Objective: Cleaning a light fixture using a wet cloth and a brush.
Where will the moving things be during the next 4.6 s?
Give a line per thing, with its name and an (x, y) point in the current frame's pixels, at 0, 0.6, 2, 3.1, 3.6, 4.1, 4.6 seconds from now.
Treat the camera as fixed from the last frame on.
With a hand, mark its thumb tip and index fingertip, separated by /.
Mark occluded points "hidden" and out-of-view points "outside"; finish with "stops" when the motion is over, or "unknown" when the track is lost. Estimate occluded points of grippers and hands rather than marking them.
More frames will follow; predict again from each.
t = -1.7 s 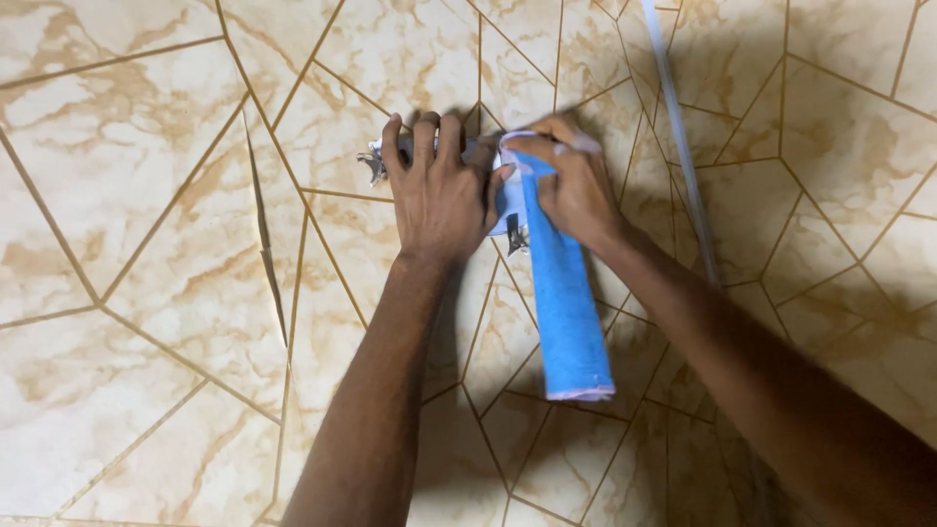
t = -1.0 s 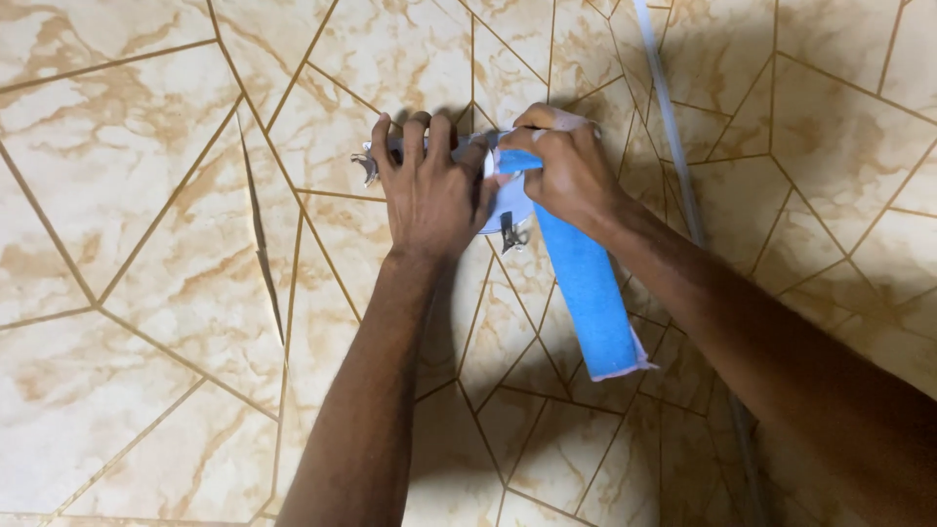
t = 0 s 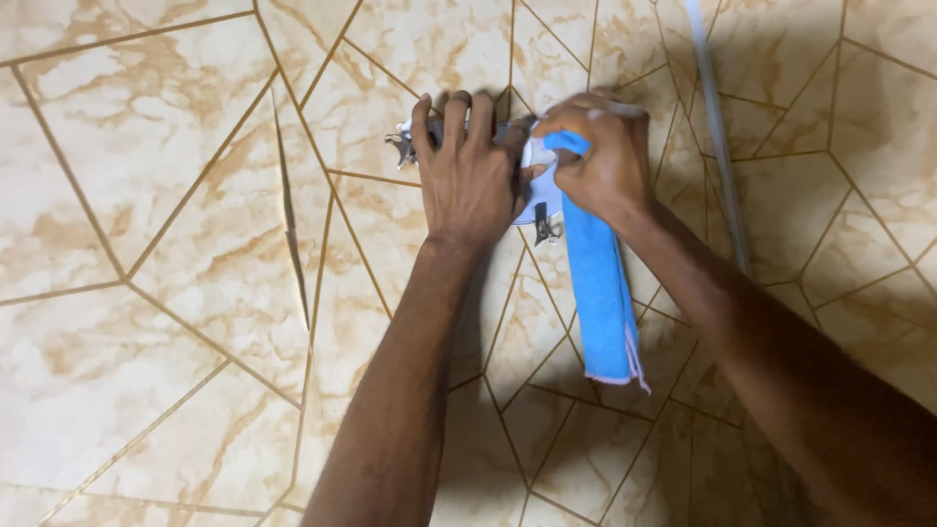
blue cloth: (593, 256) (611, 278) (601, 279) (616, 290) (616, 272) (606, 244) (617, 276)
right hand: (567, 148)/(540, 131) (578, 168)/(554, 149) (556, 153)/(552, 126) (557, 149)/(539, 127) (570, 147)/(542, 126) (566, 136)/(536, 117) (571, 157)/(549, 134)

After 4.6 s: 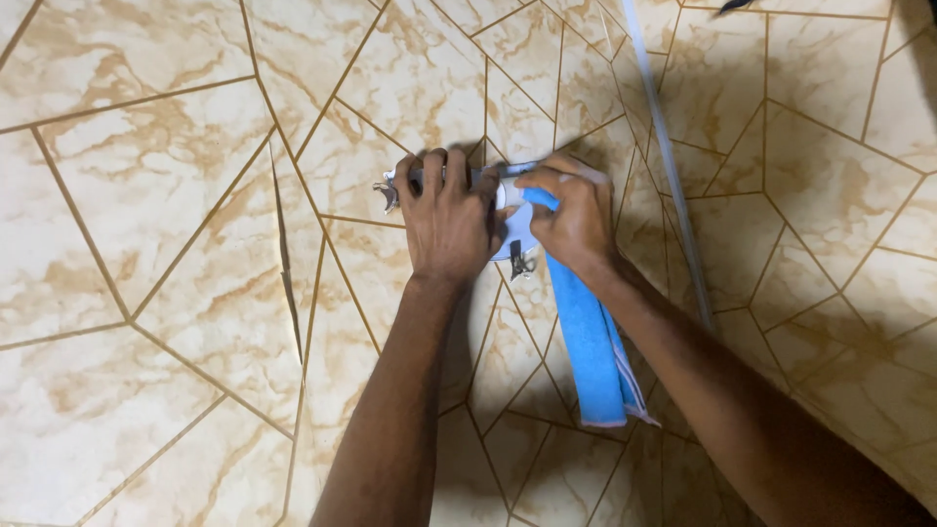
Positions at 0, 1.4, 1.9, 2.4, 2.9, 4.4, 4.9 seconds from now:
blue cloth: (583, 307) (932, 518) outside hidden hidden hidden hidden
left hand: (510, 211)/(494, 171) (536, 211)/(506, 132) outside/(837, 312) unknown
right hand: (539, 201)/(519, 181) (871, 302)/(837, 297) outside unknown

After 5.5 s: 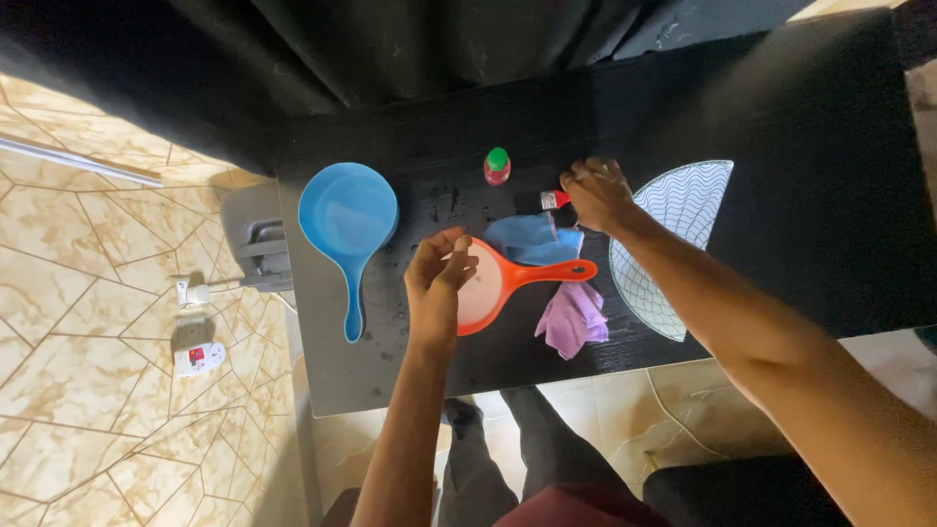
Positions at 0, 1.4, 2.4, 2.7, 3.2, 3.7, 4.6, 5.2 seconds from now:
red-handled paintbrush: (565, 198) (475, 286) (479, 278) (477, 275) (488, 273) (490, 275) (429, 270) outside
left hand: (463, 244)/(464, 237) (423, 295)/(424, 285) (423, 298)/(423, 286) (425, 300)/(424, 288) (431, 298)/(425, 285) (439, 301)/(434, 292) (358, 330)/(366, 323) outside
right hand: (579, 203)/(568, 182) (500, 277)/(493, 272) (506, 276)/(501, 261) (509, 269)/(503, 252) (512, 272)/(507, 258) (517, 273)/(513, 260) (466, 272)/(467, 256) (62, 354)/(47, 344)

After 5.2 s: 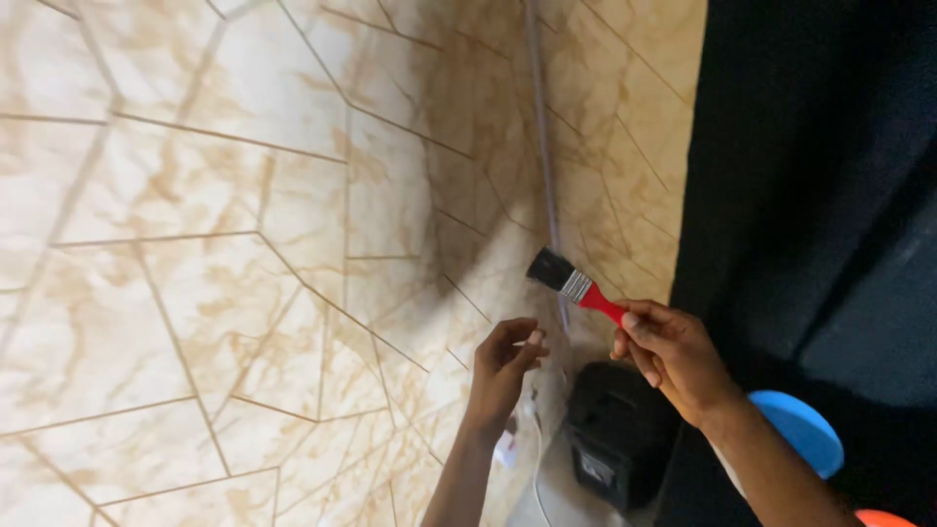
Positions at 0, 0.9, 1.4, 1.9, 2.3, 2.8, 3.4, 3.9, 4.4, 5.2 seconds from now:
red-handled paintbrush: (591, 296) (498, 263) (433, 176) (402, 163) (419, 170) (459, 152) (467, 133) (478, 129) (470, 128) (476, 157)
left hand: (539, 341)/(539, 325) (463, 339)/(448, 321) (412, 277)/(388, 257) (425, 280)/(399, 249) (422, 279)/(397, 250) (426, 279)/(400, 256) stops
right hand: (632, 321)/(614, 314) (530, 273)/(517, 261) (461, 177)/(450, 161) (457, 151)/(426, 153) (450, 159)/(436, 157) (479, 139)/(477, 140) (498, 130)/(467, 124) (512, 129)/(488, 124) (499, 130)/(486, 122) (499, 150)/(488, 138)

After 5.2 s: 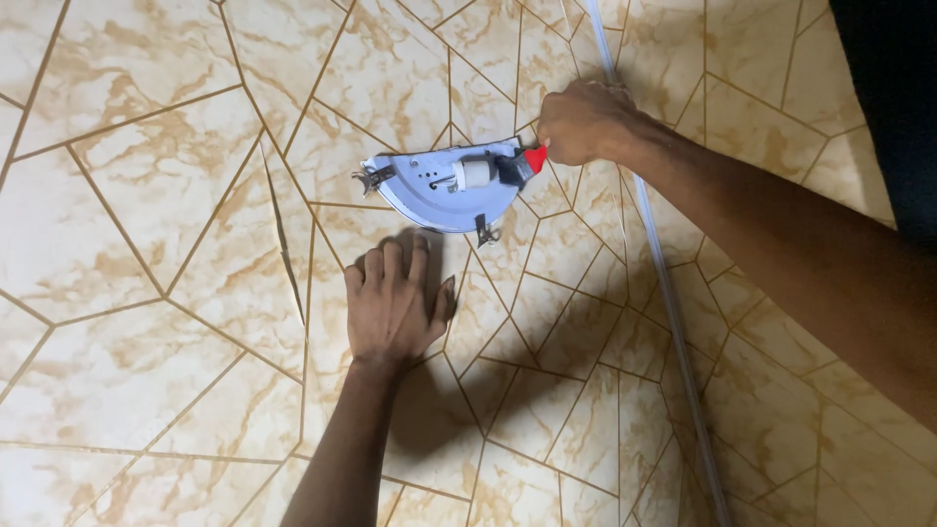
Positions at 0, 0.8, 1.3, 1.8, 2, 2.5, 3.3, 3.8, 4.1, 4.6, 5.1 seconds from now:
red-handled paintbrush: (534, 158) (537, 143) (536, 139) (532, 184) (513, 201) (481, 190) (462, 162) (471, 137) (461, 152) (458, 153) (457, 124)
right hand: (561, 142)/(549, 136) (554, 130)/(558, 115) (561, 133)/(549, 123) (556, 187)/(540, 187) (538, 199)/(533, 203) (519, 192)/(498, 180) (497, 151)/(484, 146) (489, 140)/(487, 129) (486, 148)/(484, 143) (471, 138)/(486, 117) (488, 117)/(469, 110)

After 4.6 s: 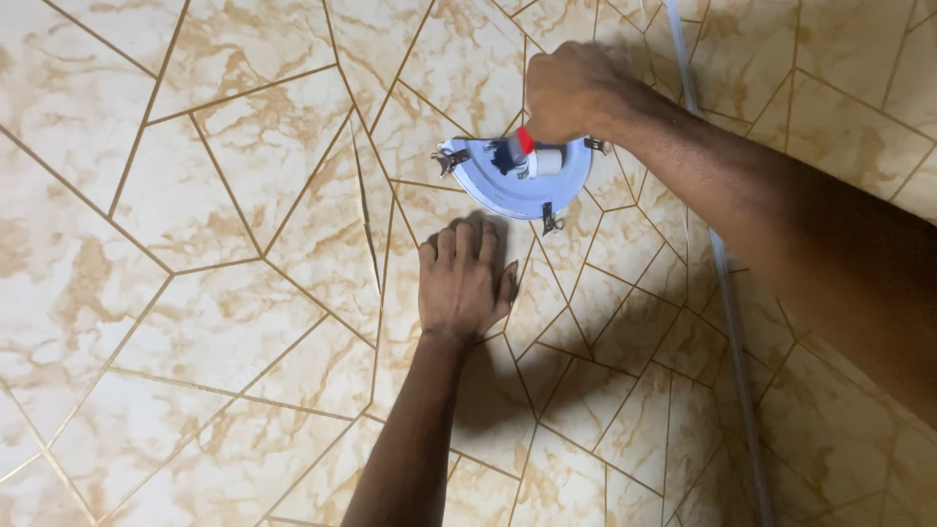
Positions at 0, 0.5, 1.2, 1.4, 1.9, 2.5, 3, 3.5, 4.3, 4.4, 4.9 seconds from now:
red-handled paintbrush: (524, 141) (526, 111) (493, 108) (508, 98) (531, 107) (580, 131) (589, 116) (595, 118) (601, 124) (610, 134) (608, 142)
right hand: (539, 126)/(555, 105) (559, 105)/(539, 98) (532, 92)/(515, 96) (561, 92)/(528, 97) (579, 103)/(556, 106) (595, 118)/(586, 122) (599, 107)/(603, 109) (604, 108)/(606, 114) (650, 123)/(644, 129) (646, 124)/(640, 130) (630, 125)/(630, 132)

